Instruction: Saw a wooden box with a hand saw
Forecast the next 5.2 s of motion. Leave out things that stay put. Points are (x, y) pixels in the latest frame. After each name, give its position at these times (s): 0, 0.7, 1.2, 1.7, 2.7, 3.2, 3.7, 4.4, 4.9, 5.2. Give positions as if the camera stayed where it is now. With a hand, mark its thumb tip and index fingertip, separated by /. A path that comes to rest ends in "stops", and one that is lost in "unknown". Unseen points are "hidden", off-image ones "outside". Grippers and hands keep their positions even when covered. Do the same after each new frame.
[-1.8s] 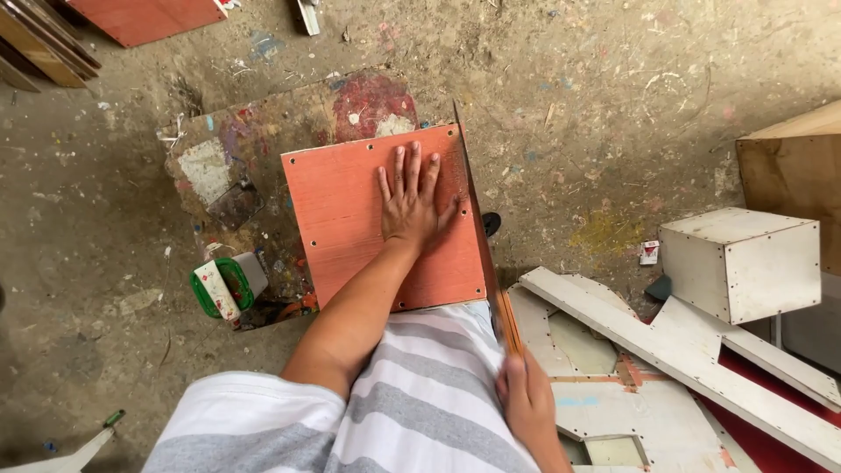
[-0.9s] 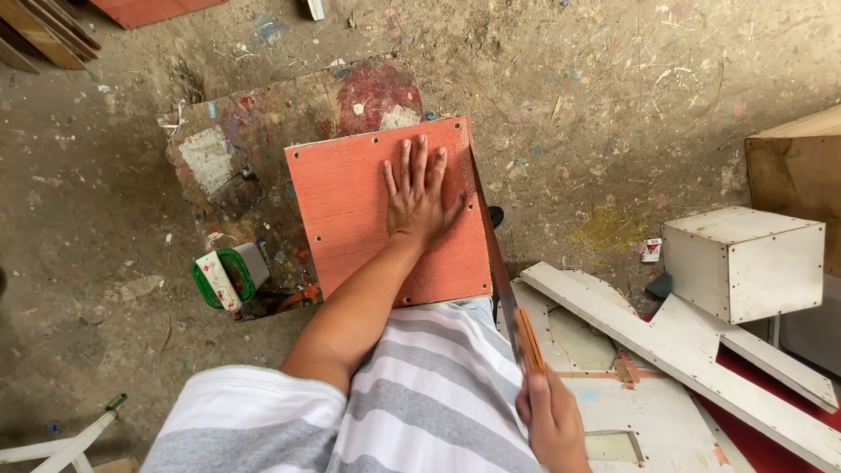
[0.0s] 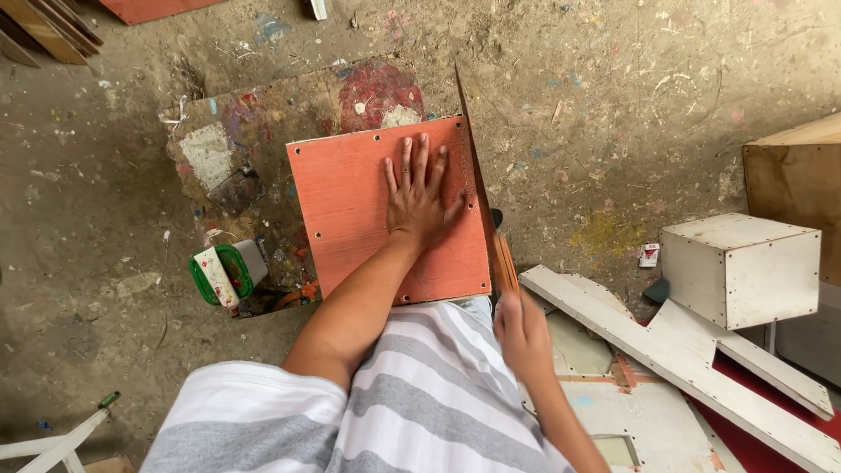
hand saw with orange handle: (488, 217) (481, 171) (477, 171) (466, 148) (479, 230) (482, 275) (466, 167) (467, 149) (486, 274) (467, 152)
red-topped wooden box: (390, 213) (392, 219) (394, 222) (381, 198) (378, 197) (382, 198) (377, 205) (376, 196) stops
left hand: (462, 191)/(444, 146) (323, 225)/(312, 233) (298, 231)/(330, 250) (274, 207)/(254, 211) (453, 132)/(430, 90) (450, 128)/(430, 86) (448, 143)/(430, 102) (451, 137)/(434, 92) stops
right hand: (511, 292)/(497, 327) (504, 233)/(489, 262) (499, 236)/(486, 264) (484, 208)/(470, 242) (502, 309)/(491, 336) (504, 354)/(488, 375) (488, 240)/(471, 274) (484, 222)/(471, 255) (509, 356)/(496, 392) (482, 206)/(479, 246)

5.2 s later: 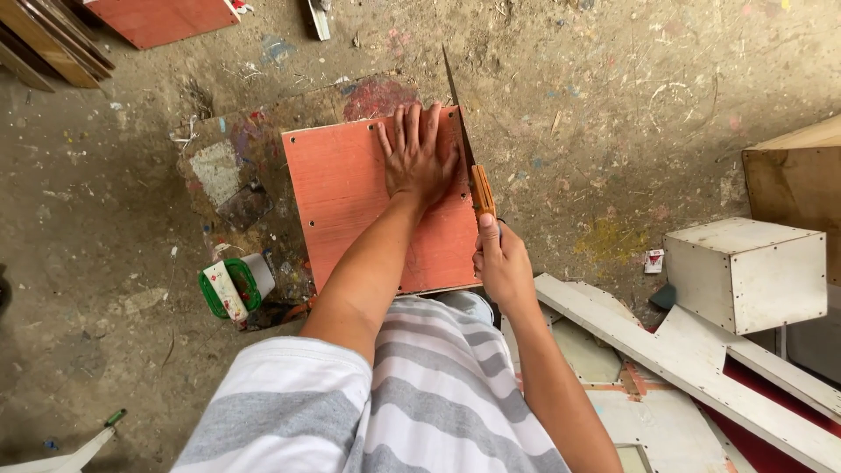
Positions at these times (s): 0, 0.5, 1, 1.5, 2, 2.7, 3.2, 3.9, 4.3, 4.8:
hand saw with orange handle: (470, 163) (484, 242) (471, 166) (493, 272) (491, 267) (485, 225) (472, 174) (493, 282) (481, 210) (476, 190)
right hand: (487, 214)/(484, 254) (511, 324)/(491, 341) (492, 225)/(477, 253) (529, 358)/(511, 397) (516, 351)/(505, 393) (507, 301)/(492, 336) (488, 233)/(475, 267) (523, 371)/(514, 407) (502, 286)/(491, 323) (498, 259)/(490, 296)

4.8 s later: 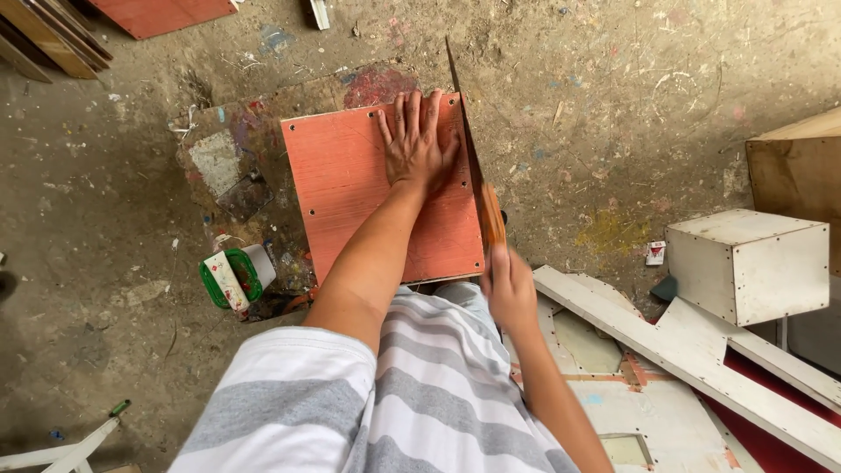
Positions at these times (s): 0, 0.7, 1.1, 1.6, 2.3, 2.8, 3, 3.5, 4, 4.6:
hand saw with orange handle: (477, 177) (465, 156) (473, 210) (474, 193) (480, 227) (491, 298) (488, 264) (493, 295) (471, 174) (478, 197)
right hand: (499, 246)/(491, 284) (478, 229)/(485, 198) (488, 288)/(489, 257) (489, 258)/(490, 233) (496, 293)/(496, 261) (514, 381)/(511, 346) (507, 333)/(500, 310) (516, 375)/(516, 341) (480, 235)/(484, 210) (495, 263)/(493, 246)

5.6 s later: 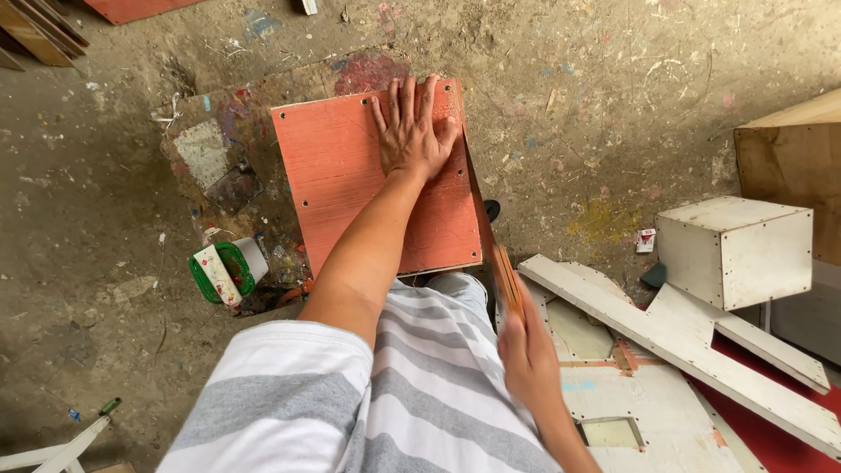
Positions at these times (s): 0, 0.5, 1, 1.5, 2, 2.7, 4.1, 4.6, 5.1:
hand saw with orange handle: (488, 236) (494, 285) (472, 167) (490, 252) (489, 260) (482, 210) (473, 179) (486, 217) (563, 172)
right hand: (514, 315)/(511, 273) (525, 381)/(524, 337) (486, 234)/(489, 201) (513, 334)/(511, 295) (512, 343)/(511, 304) (503, 287)/(504, 252) (488, 238)/(488, 207) (506, 285)/(503, 249) (587, 280)/(593, 243)

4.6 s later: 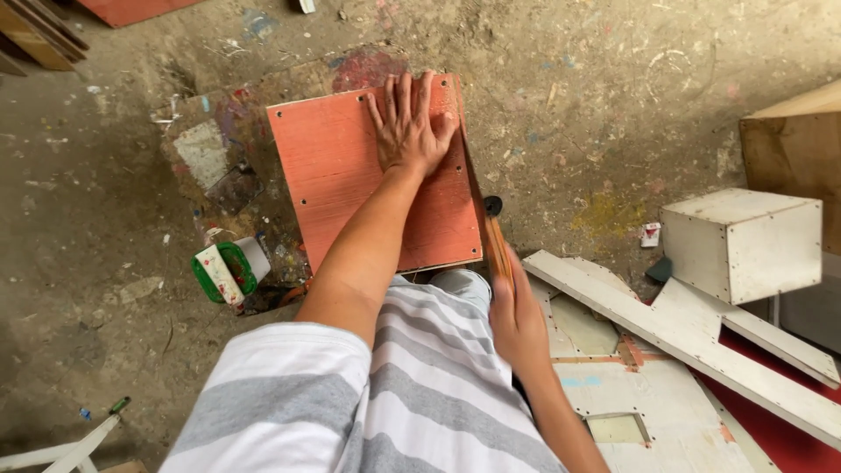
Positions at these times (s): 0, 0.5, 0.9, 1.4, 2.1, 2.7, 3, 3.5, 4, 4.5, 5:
hand saw with orange handle: (484, 213) (561, 165) (614, 232) (615, 229) (588, 231) (495, 256) (499, 281) (478, 185) (492, 254) (489, 255) (475, 175)
thin wood offcut strip: hidden (474, 127) (474, 127) (484, 159) (525, 142) (505, 167) stops
left hand: (449, 113)/(427, 71) (446, 116)/(425, 71) (471, 187)/(492, 166) (453, 191)/(464, 192) (491, 115)/(540, 102) (435, 124)/(408, 81) stops
right hand: (504, 281)/(501, 245) (586, 275)/(592, 238) (612, 296)/(625, 278) (615, 292)/(624, 273) (598, 321)/(609, 284) (527, 336)/(527, 295) (534, 371)/(534, 327) (497, 251)/(502, 217) (517, 327)/(513, 290) (511, 332)/(507, 292) (493, 231)/(492, 199)

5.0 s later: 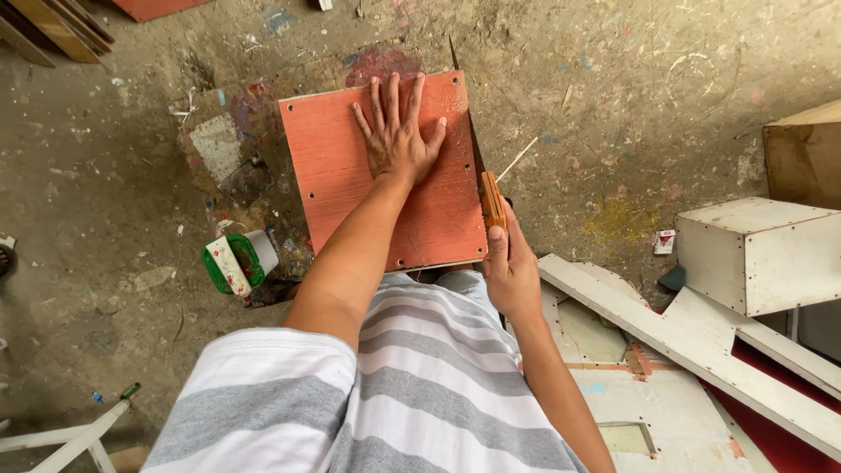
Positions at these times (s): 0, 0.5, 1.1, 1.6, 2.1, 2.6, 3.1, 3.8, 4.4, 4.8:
hand saw with orange handle: (481, 171) (498, 275) (485, 196) (485, 192) (505, 307) (483, 185) (495, 269) (491, 232) (481, 196) (501, 290)
right hand: (497, 228)/(497, 196) (522, 357)/(523, 316) (500, 267)/(500, 231) (505, 263)/(506, 228) (531, 401)/(534, 358) (500, 253)/(506, 219) (522, 357)/(524, 316) (508, 312)/(510, 273) (495, 269)/(504, 232) (529, 383)/(529, 340)

